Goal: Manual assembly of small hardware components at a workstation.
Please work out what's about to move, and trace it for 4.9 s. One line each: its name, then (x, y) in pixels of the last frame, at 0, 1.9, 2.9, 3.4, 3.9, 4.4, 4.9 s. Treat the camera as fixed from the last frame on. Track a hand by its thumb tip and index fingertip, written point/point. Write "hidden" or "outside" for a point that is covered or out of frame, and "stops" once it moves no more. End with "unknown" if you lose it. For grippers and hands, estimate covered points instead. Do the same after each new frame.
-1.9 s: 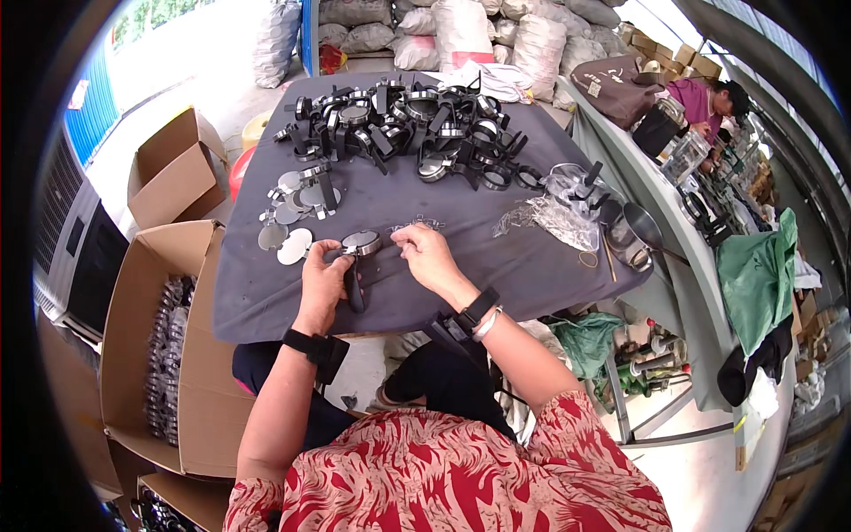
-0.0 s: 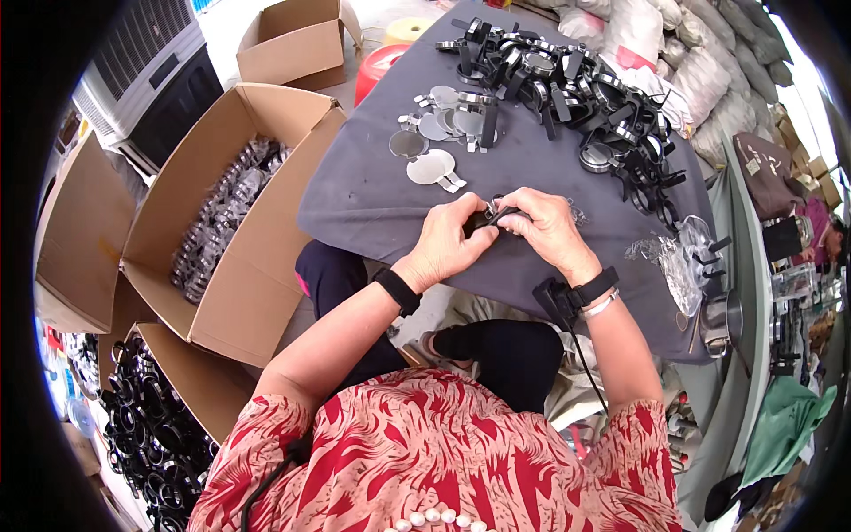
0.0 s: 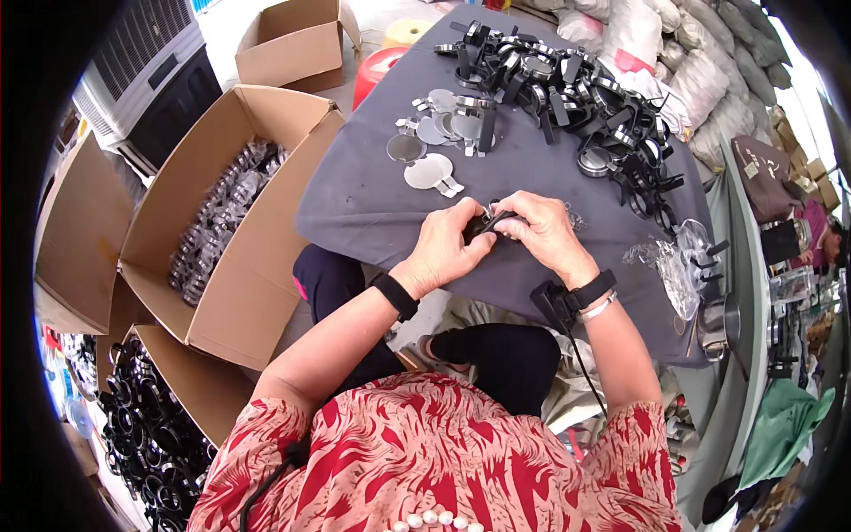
steel ring with black handle: hidden hidden (275, 236) (538, 233) (512, 216) (516, 232) (507, 217)
left hand: (489, 235)/(477, 221) (215, 459)/(211, 450) (244, 207)/(262, 221) (322, 306)/outside unknown
right hand: (501, 226)/(502, 214) (577, 231)/(580, 232) (491, 265)/(487, 239) (518, 289)/(546, 298) (506, 268)/(526, 279) (504, 273)/(518, 284) (500, 260)/(507, 269)

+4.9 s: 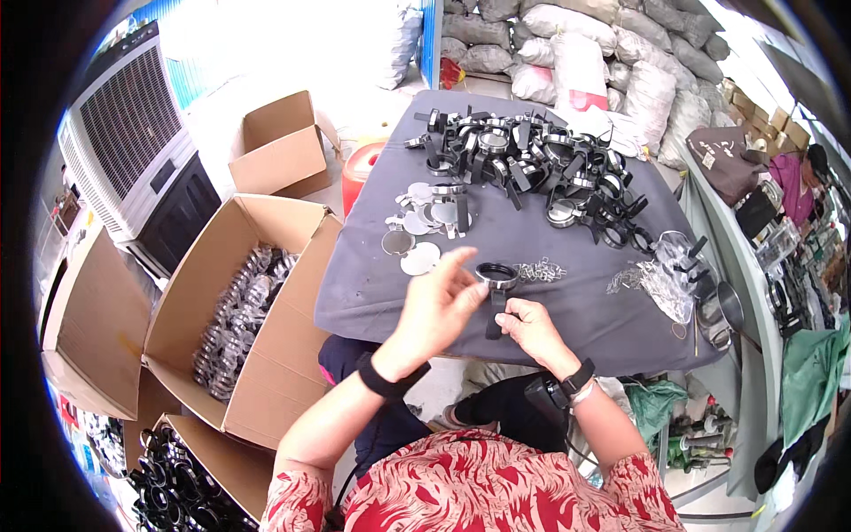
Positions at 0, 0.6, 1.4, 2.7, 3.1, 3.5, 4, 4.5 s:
round metal lid with tab: (424, 255) (424, 255) (424, 255) (479, 241) (449, 264) (504, 248) (499, 276) (487, 269)
round metal lid with tab: (414, 263) (414, 263) (414, 263) (476, 248) (454, 274) stops
left hand: (477, 286)/(469, 246) (499, 306)/(495, 279) (502, 304)/(496, 281) (498, 299)/(495, 271) (498, 298)/(496, 282) (499, 300)/(478, 258) (501, 300)/(492, 265) (492, 294)/(497, 276)
right hand: (498, 318)/(506, 325) (485, 221)/(493, 221) (454, 224)/(461, 227) (485, 241)/(487, 239) (458, 261)/(461, 256) (520, 252)/(524, 246) (511, 284)/(508, 273) (498, 293)/(498, 285)

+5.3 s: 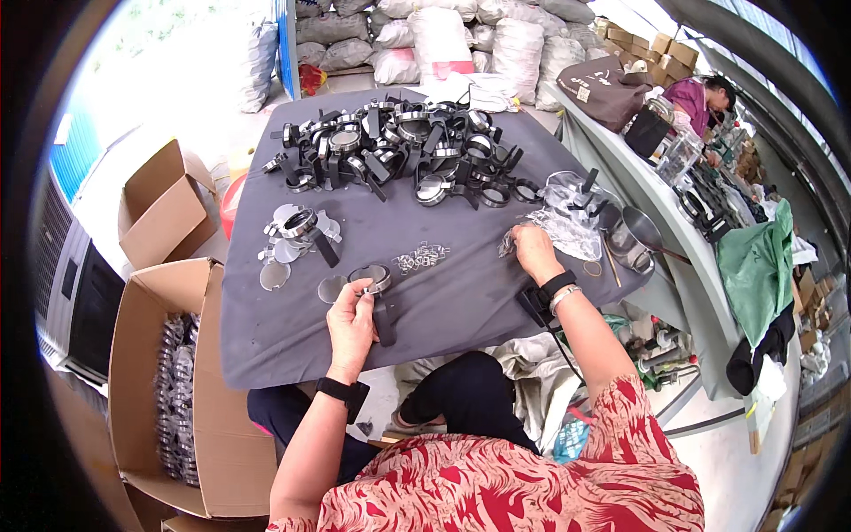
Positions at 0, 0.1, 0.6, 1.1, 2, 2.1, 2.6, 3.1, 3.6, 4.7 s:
small metal spring: hidden hidden hidden hidden (470, 236) (466, 237) (410, 273) (371, 289) stops
right hand: (518, 238)/(517, 239) (520, 237)/(518, 237) (450, 244)/(449, 241) (453, 241)/(447, 232) (467, 242)/(465, 232) (468, 243)/(465, 233) (418, 271)/(413, 262) (385, 289)/(370, 276) (376, 290)/(372, 280) (496, 247)/(498, 246)

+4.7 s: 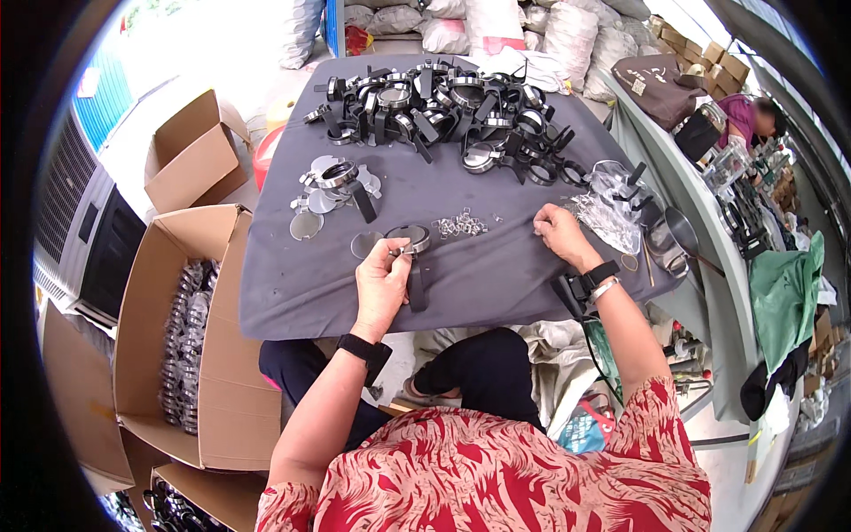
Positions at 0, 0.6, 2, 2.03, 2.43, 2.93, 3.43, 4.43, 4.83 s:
steel ring with black handle: (408, 243) (410, 242) (415, 250) (415, 249) (418, 250) (420, 248) (415, 251) (410, 263) (409, 246)
round metal lid with tab: (407, 235) (408, 236) (414, 241) (414, 240) (417, 242) (422, 240) (417, 243) (414, 258) (414, 242)
thin metal hinge pin: (537, 230) (436, 248) (412, 253) (414, 254) (411, 257) hidden hidden hidden hidden
left hand: (407, 255)/(409, 246) (407, 255)/(410, 246) (407, 253)/(411, 247) (407, 254)/(412, 247) (408, 259)/(416, 250) (406, 253)/(402, 244) (400, 253)/(400, 253) (408, 274)/(394, 262) (402, 256)/(390, 255)
right hand: (535, 226)/(537, 225) (447, 249)/(440, 243) (420, 251)/(426, 235) (422, 253)/(431, 235) (420, 258)/(440, 227) (448, 240)/(454, 223) (460, 258)/(451, 251) (414, 260)/(415, 250) (409, 242)/(411, 237)

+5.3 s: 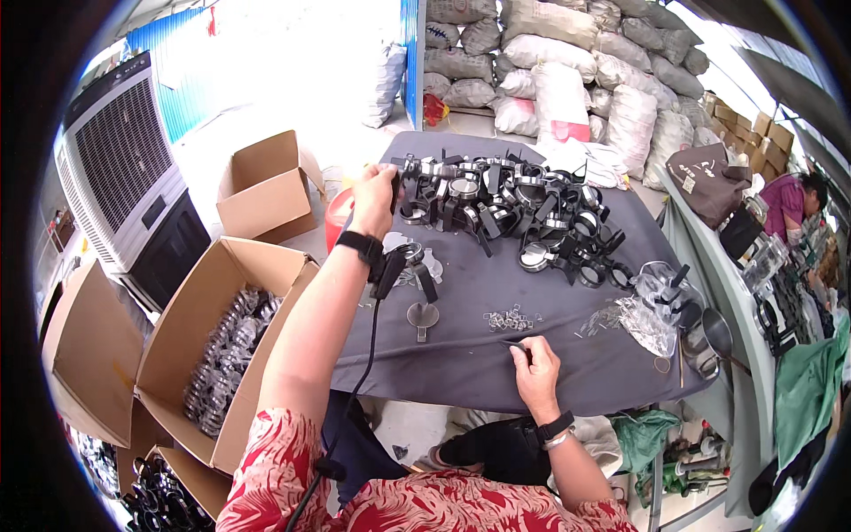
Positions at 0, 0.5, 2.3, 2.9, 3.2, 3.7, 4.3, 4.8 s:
steel ring with black handle: (412, 257) (412, 257) (412, 257) (407, 256) (437, 246) (461, 316) (458, 322) (463, 317)
round metal lid with tab: (423, 315) (423, 315) (423, 315) (423, 315) (423, 315) (422, 310) (453, 334) (511, 377)
left hand: (394, 169)/(396, 173) (400, 209)/(402, 191) unknown
right hand: (516, 347)/(524, 348) (514, 346)/(522, 347) (512, 354)/(517, 349) (432, 281)/(444, 277) (428, 287)/(443, 288) (462, 352)/(468, 353) (465, 350)/(467, 341) (504, 407)/(502, 397)

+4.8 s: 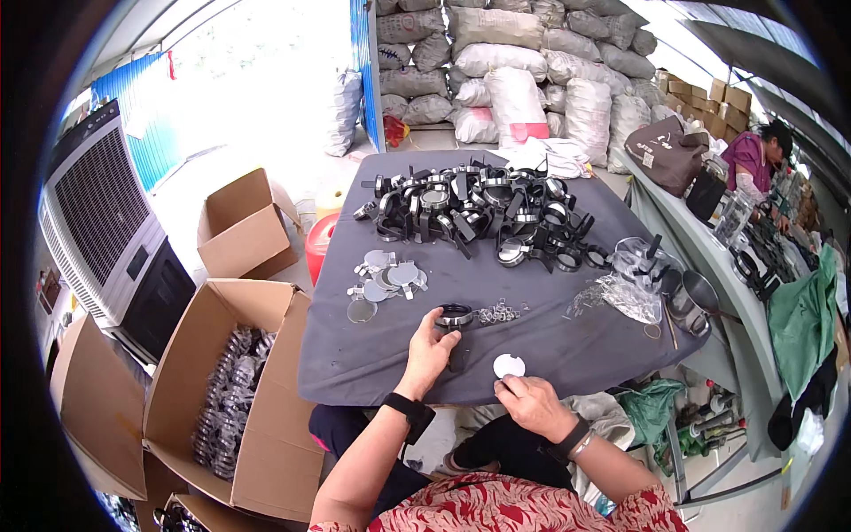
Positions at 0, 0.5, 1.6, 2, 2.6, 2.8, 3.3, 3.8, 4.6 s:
round metal lid with tab: (509, 367) (460, 315) (453, 322) stops
small metal spring: hidden hidden hidden (527, 307) (453, 334) (454, 333) (452, 336) (442, 337) hidden
left hand: (457, 336)/(442, 311) (464, 350)/(437, 315) (450, 340)/(454, 332) stops
right hand: (507, 397)/(504, 388) (472, 326)/(474, 321) (519, 298)/(517, 295) (526, 306)/(527, 303) (464, 338)/(465, 334) (464, 337)/(466, 334) (469, 332)/(474, 331) (563, 318)/(564, 317) (478, 330)/(479, 331)

